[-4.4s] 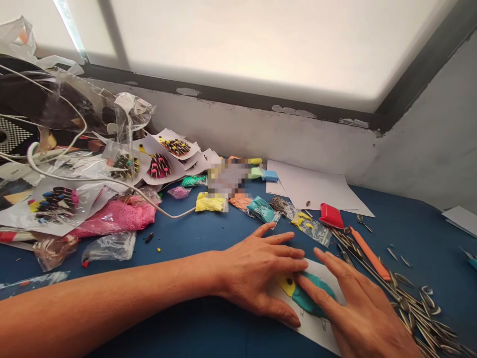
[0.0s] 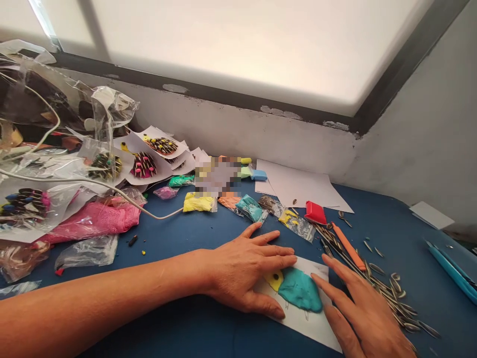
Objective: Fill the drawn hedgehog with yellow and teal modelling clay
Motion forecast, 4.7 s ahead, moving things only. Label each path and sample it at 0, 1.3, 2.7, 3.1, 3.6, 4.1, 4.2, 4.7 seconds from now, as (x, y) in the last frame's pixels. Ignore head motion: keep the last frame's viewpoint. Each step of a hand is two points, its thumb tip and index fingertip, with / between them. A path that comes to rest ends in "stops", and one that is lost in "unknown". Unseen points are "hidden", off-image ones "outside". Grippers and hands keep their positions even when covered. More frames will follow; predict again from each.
right hand: (323, 304)/(312, 273) (319, 323)/(304, 286) (304, 302)/(293, 276) (299, 300)/(289, 269) (296, 296)/(289, 265) (298, 306)/(293, 270) (299, 302)/(293, 269) (310, 303)/(297, 273)

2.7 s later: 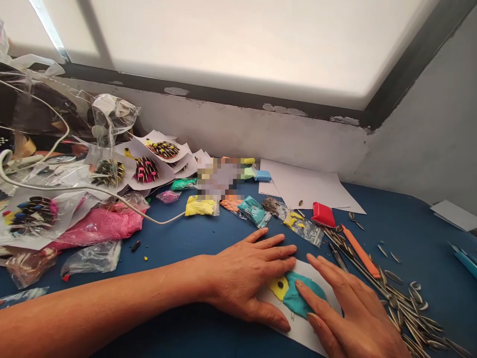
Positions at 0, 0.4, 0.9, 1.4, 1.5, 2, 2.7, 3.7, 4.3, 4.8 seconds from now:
right hand: (312, 314)/(299, 285) (306, 311)/(295, 277) (303, 308)/(294, 273) (305, 319)/(299, 279) (306, 314)/(299, 277) (317, 315)/(303, 282) (321, 310)/(308, 276) (355, 318)/(321, 291) (354, 293)/(329, 262) (325, 273)/(313, 268)

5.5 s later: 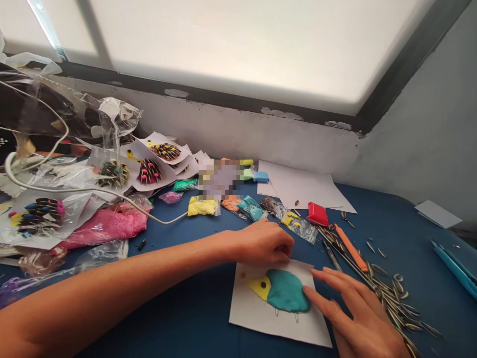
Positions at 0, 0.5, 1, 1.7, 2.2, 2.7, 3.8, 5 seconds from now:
white paper card with yellow and teal clay hedgehog: (280, 295) (285, 297) (279, 293) (279, 283) (281, 286) stops
left hand: (284, 260)/(280, 262) (312, 304)/(317, 263) outside/(328, 270) (290, 337)/(315, 258) (287, 322)/(304, 258) stops
right hand: (340, 315)/(309, 290) (327, 308)/(304, 281) (335, 305)/(313, 284) (322, 272)/(318, 270) (326, 278)/(311, 270) (325, 300)/(304, 278) (326, 304)/(301, 282) (332, 295)/(301, 269)

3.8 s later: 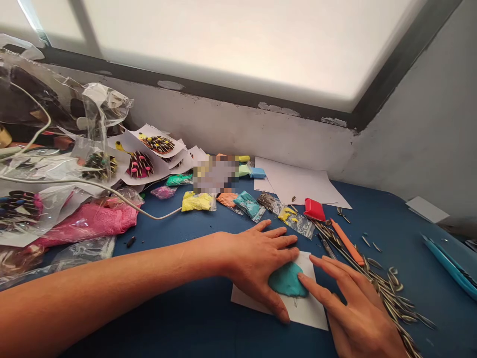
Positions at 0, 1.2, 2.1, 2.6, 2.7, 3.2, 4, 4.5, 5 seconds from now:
right hand: (325, 299)/(300, 277) (332, 290)/(299, 264) (336, 317)/(312, 284) (323, 293)/(315, 290) (328, 307)/(322, 306) (315, 356)/(301, 292) (311, 351)/(296, 294) (313, 350)/(299, 291) (306, 332)/(298, 279)

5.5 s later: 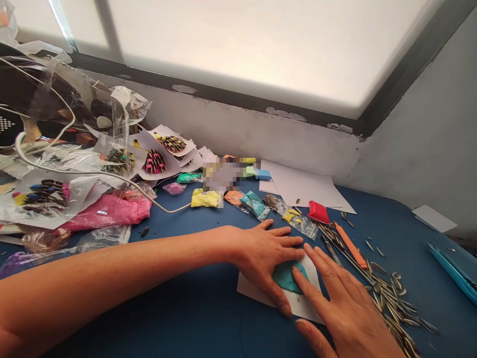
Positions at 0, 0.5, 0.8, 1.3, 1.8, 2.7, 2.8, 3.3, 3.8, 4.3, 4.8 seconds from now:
left hand: (291, 313)/(312, 253) (294, 314)/(310, 246) (292, 315)/(309, 245) (293, 313)/(303, 239) (292, 313)/(306, 242) (290, 311)/(303, 241) (288, 309)/(304, 241) (284, 305)/(303, 241) (283, 303)/(304, 242) (287, 301)/(309, 235) (269, 243)/(267, 241)
right hand: (292, 316)/(292, 268) (300, 301)/(294, 265) (296, 293)/(290, 260) (298, 298)/(294, 265) (295, 296)/(288, 260) (307, 308)/(300, 271) (307, 306)/(301, 267) (305, 318)/(293, 279) (294, 314)/(285, 272) (306, 299)/(298, 260) (314, 259)/(309, 256)

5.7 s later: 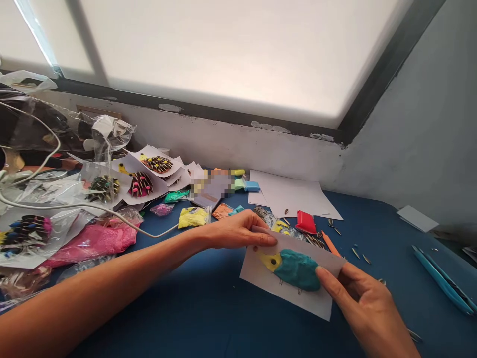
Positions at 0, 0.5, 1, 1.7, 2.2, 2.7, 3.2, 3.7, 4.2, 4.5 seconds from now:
white paper card with yellow and teal clay hedgehog: (291, 272) (287, 274) (283, 271) (284, 268) (284, 268) (281, 273) (281, 273) (282, 270) (281, 272) (280, 267)
left hand: (280, 243)/(267, 254) (281, 242)/(267, 253) (278, 238)/(275, 250) (278, 235)/(276, 247) (279, 237)/(278, 247) (279, 243)/(263, 253) (280, 239)/(273, 255) (279, 235)/(263, 252) (279, 236)/(260, 252) (277, 233)/(265, 251)
right hand: (315, 265)/(307, 263) (306, 268)/(297, 261) (305, 265)/(294, 260) (305, 267)/(294, 263) (305, 264)/(296, 252) (295, 259)/(289, 253) (297, 258)/(285, 253) (298, 258)/(286, 251) (296, 259)/(284, 251) (291, 250)/(279, 241)

